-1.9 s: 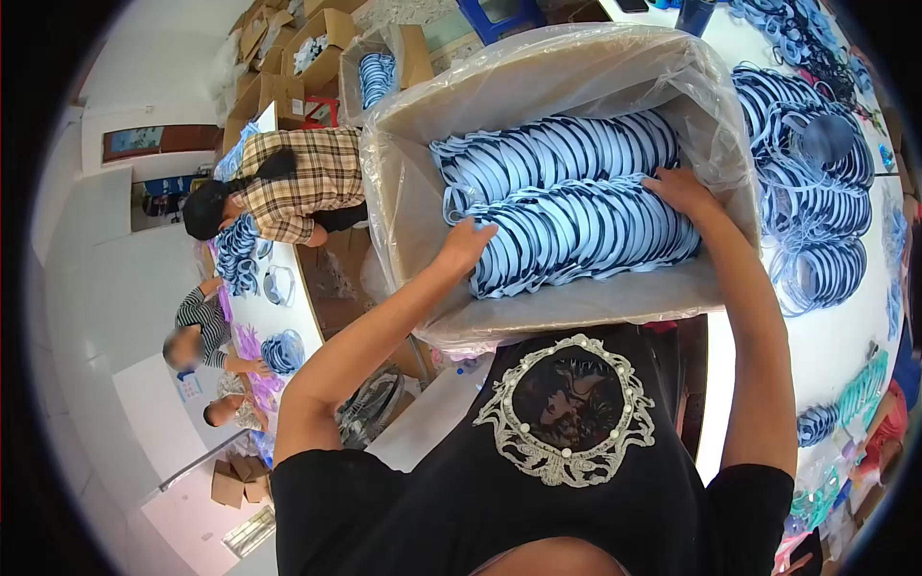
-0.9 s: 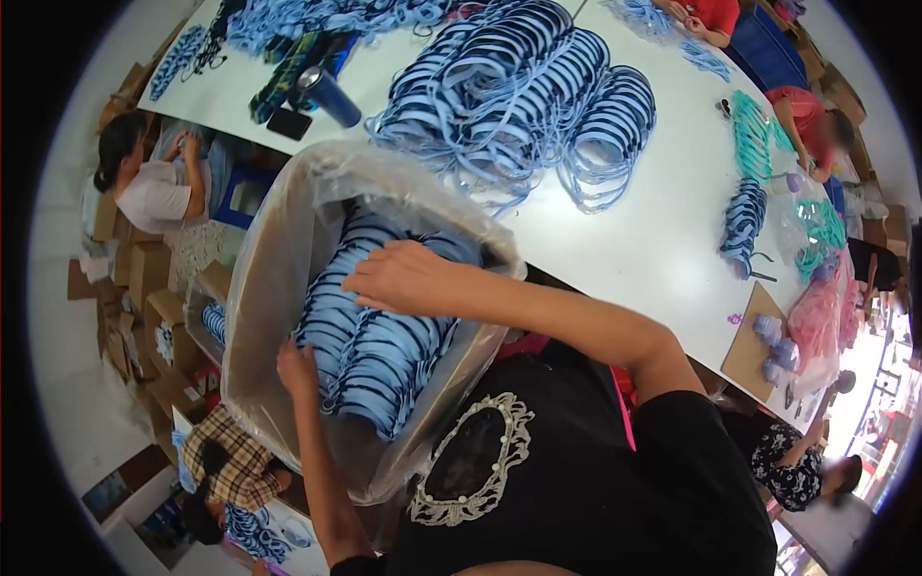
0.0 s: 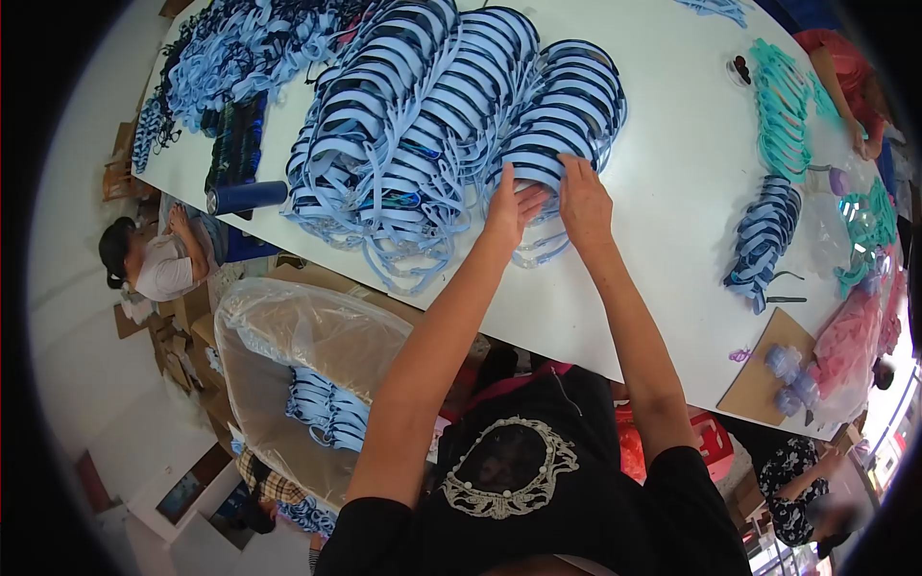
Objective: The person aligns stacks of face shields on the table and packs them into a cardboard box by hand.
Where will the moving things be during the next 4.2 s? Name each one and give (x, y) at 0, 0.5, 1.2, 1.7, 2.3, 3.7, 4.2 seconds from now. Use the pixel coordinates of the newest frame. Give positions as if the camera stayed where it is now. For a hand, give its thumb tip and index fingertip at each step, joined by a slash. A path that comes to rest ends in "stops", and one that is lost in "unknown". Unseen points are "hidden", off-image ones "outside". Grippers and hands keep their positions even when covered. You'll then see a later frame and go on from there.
stack of blue face shields: (559, 127) (563, 121) (565, 121) (567, 123) (571, 211) (302, 373) (297, 344)
left hand: (508, 162)/(527, 178) (526, 156)/(543, 171) (545, 147)/(557, 170) (549, 144)/(557, 164) (587, 214)/(584, 221) (277, 390)/(300, 380) (296, 343)/(312, 347)
right hand: (567, 179)/(563, 158) (593, 149)/(589, 135) (583, 86)/(597, 72) (574, 58)/(569, 40) (600, 170)/(601, 144) (276, 353)/(287, 329) (282, 339)/(276, 308)

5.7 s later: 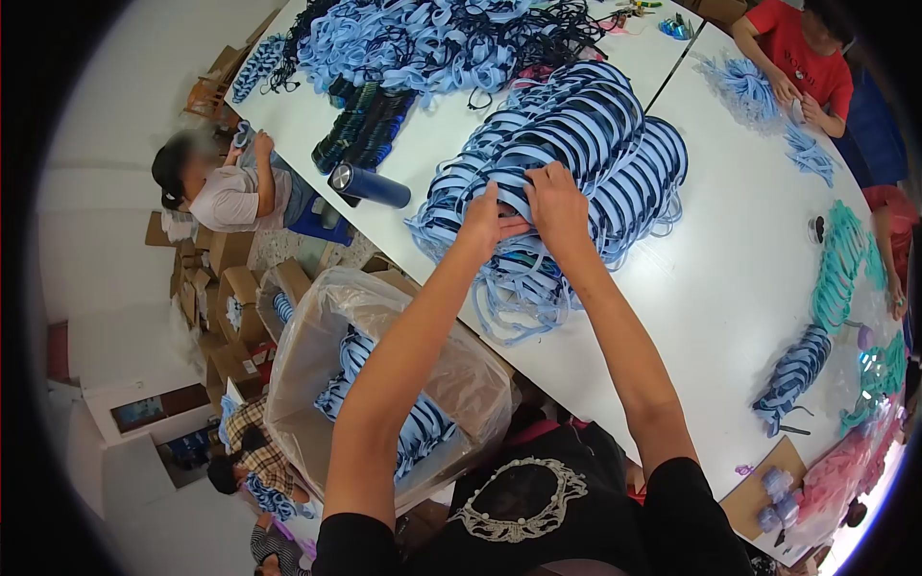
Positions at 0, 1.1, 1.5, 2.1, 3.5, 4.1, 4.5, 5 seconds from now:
stack of blue face shields: (559, 141) (568, 141) (565, 139) (568, 138) (571, 133) (566, 194) (267, 362) (330, 405)
left hand: (491, 178)/(511, 196) (533, 157)/(540, 178) (530, 158)/(534, 177) (546, 149)/(551, 164) (549, 133)/(562, 152) (505, 226)/(535, 256) (229, 466)/(266, 469) (305, 420)/(323, 409)
right hand: (528, 185)/(530, 174) (585, 147)/(596, 129) (586, 138)/(595, 125) (594, 129)/(600, 124) (575, 119)/(605, 98) (578, 195)/(602, 119) (232, 470)/(192, 405) (324, 393)/(329, 375)

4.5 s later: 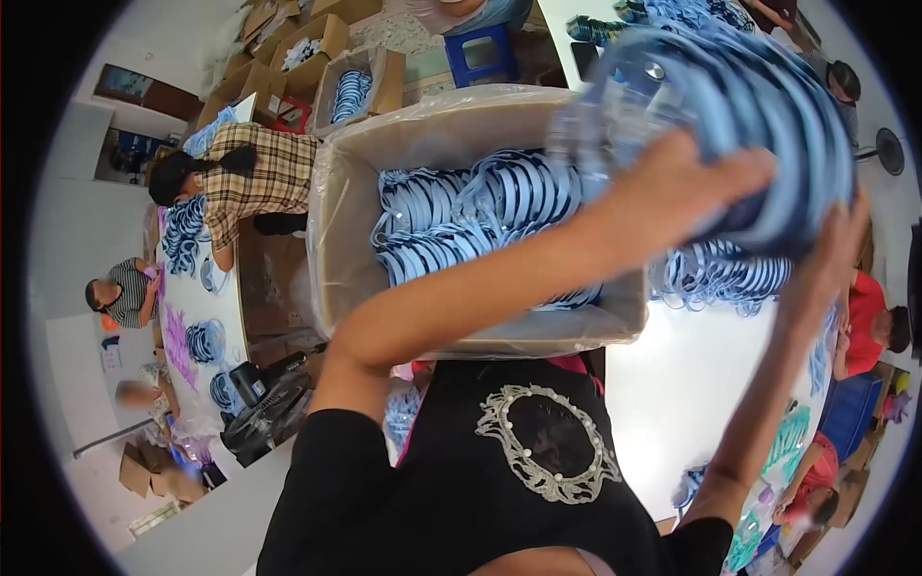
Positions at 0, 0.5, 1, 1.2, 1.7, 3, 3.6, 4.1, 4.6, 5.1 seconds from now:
stack of blue face shields: (728, 141) (436, 190) (462, 186) (453, 184) (449, 190) (484, 182) stops
stack of blue face shields: hidden (691, 250) (691, 250) (691, 250) (691, 250) (730, 253) (729, 254) (736, 254) stops
left hand: (754, 168)/(715, 208) (429, 178)/(440, 188) (462, 176)/(466, 188) (474, 172)/(475, 182) (456, 172)/(447, 179) (701, 234)/(685, 237) (715, 221)/(699, 234) (726, 236)/(706, 237) (731, 244)/(712, 245) (736, 248)/(717, 254)
right hand: (863, 243)/(848, 168) (488, 174)/(498, 165) (508, 180)/(509, 162) (485, 200)/(484, 164) (480, 200)/(479, 164) (718, 250)/(730, 249) (727, 257)/(736, 254) (744, 267)/(756, 264) (755, 271)/(769, 269) (762, 282)/(769, 278)

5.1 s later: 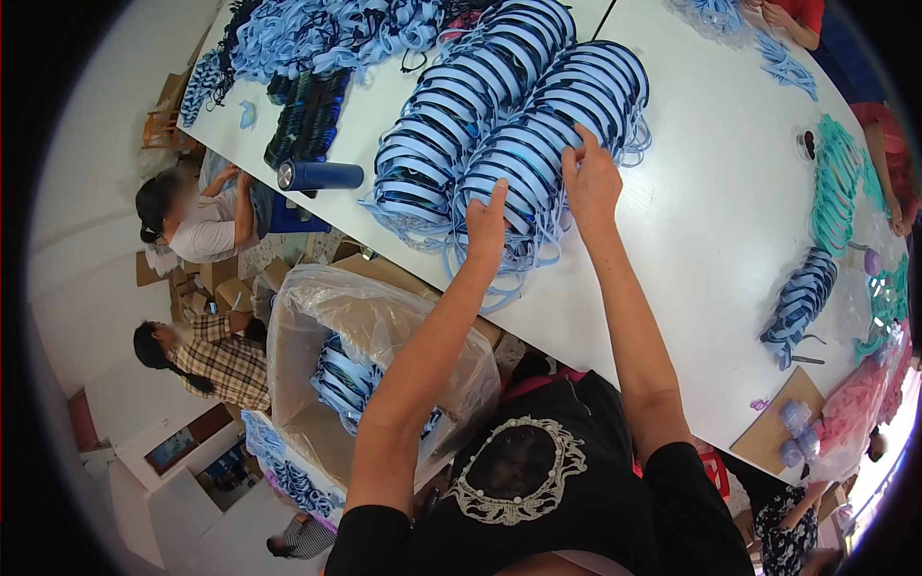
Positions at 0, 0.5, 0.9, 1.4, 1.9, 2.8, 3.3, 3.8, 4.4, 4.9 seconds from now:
stack of blue face shields: (521, 166) (530, 167) (526, 164) (500, 183) (402, 299) (313, 420) (322, 413) (324, 415) (328, 409) (331, 407)
left hand: (499, 178)/(498, 205) (503, 179)/(503, 201) (496, 171)/(508, 188) (501, 204)/(508, 206) (387, 406)/(408, 376) (302, 435)/(309, 439) (305, 441)/(318, 428) (314, 438)/(308, 428) (323, 424)/(326, 414) (322, 436)/(309, 436)
right hand: (571, 153)/(577, 132) (581, 134)/(580, 101) (546, 130)/(565, 99) (526, 176)/(548, 121) (677, 206)/(600, 144) (317, 407)/(321, 405) (317, 405)/(334, 386) (319, 420)/(328, 390) (327, 424)/(318, 405) (313, 421)/(304, 413)

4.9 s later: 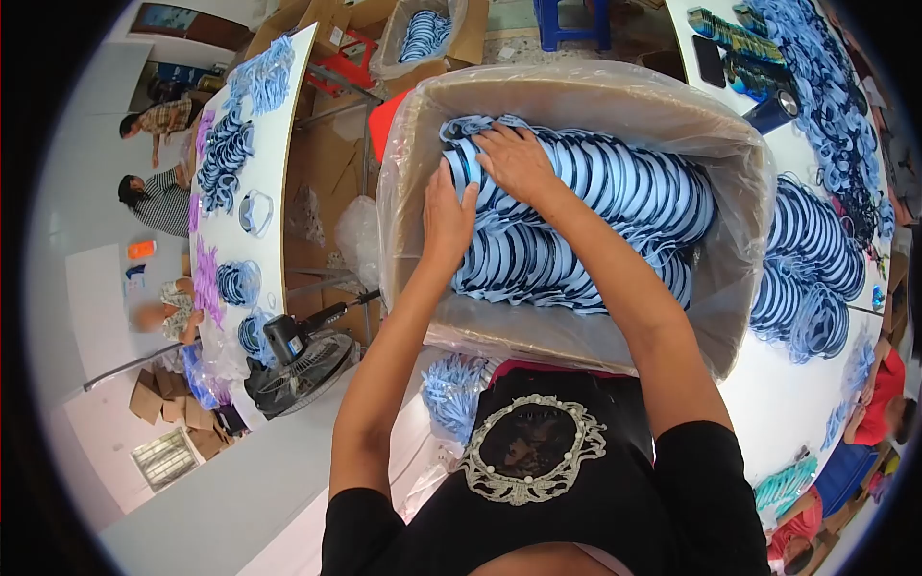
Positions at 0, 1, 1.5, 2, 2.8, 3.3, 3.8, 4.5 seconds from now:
left hand: (477, 184)/(449, 158) (518, 181)/(505, 138) (559, 185)/(564, 143) (537, 172)/(530, 127) (560, 173)/(562, 137) (641, 207)/(657, 174) (826, 308)/(831, 304) (835, 342)/(824, 336)
right hand: (482, 155)/(479, 134) (569, 161)/(579, 133) (576, 163)/(587, 134) (668, 180)/(682, 153) (680, 185)/(683, 162) (754, 317)/(763, 299) (810, 395)/(811, 385) (831, 357)/(830, 364)

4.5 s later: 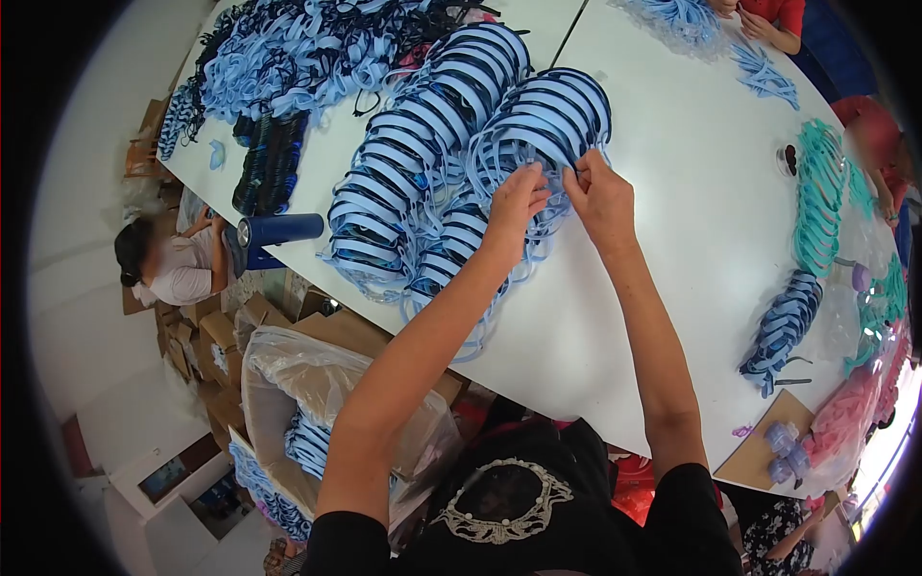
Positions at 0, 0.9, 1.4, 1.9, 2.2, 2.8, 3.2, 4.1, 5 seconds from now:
short stack of blue face shields: (550, 122) (544, 125) (665, 267) (679, 300) stops
stack of blue face shields: (458, 252) (458, 252) (458, 252) (458, 252) (458, 252) (477, 244) (474, 245) (479, 244) (485, 237)
left hand: (534, 165)/(539, 167) (516, 124)/(532, 140) (668, 319)/(667, 310) (649, 342)/(651, 336) (453, 331)/(444, 317) (445, 281)/(456, 274) (441, 285)/(448, 277) (459, 278)/(469, 278) (467, 263)/(479, 262)
right hand: (567, 170)/(582, 171) (570, 110)/(582, 94) (729, 272)/(732, 241) (721, 288)/(726, 272) (527, 309)/(517, 298) (488, 302)/(481, 281) (483, 288)/(482, 265) (510, 224)/(512, 196) (503, 200)/(513, 160)

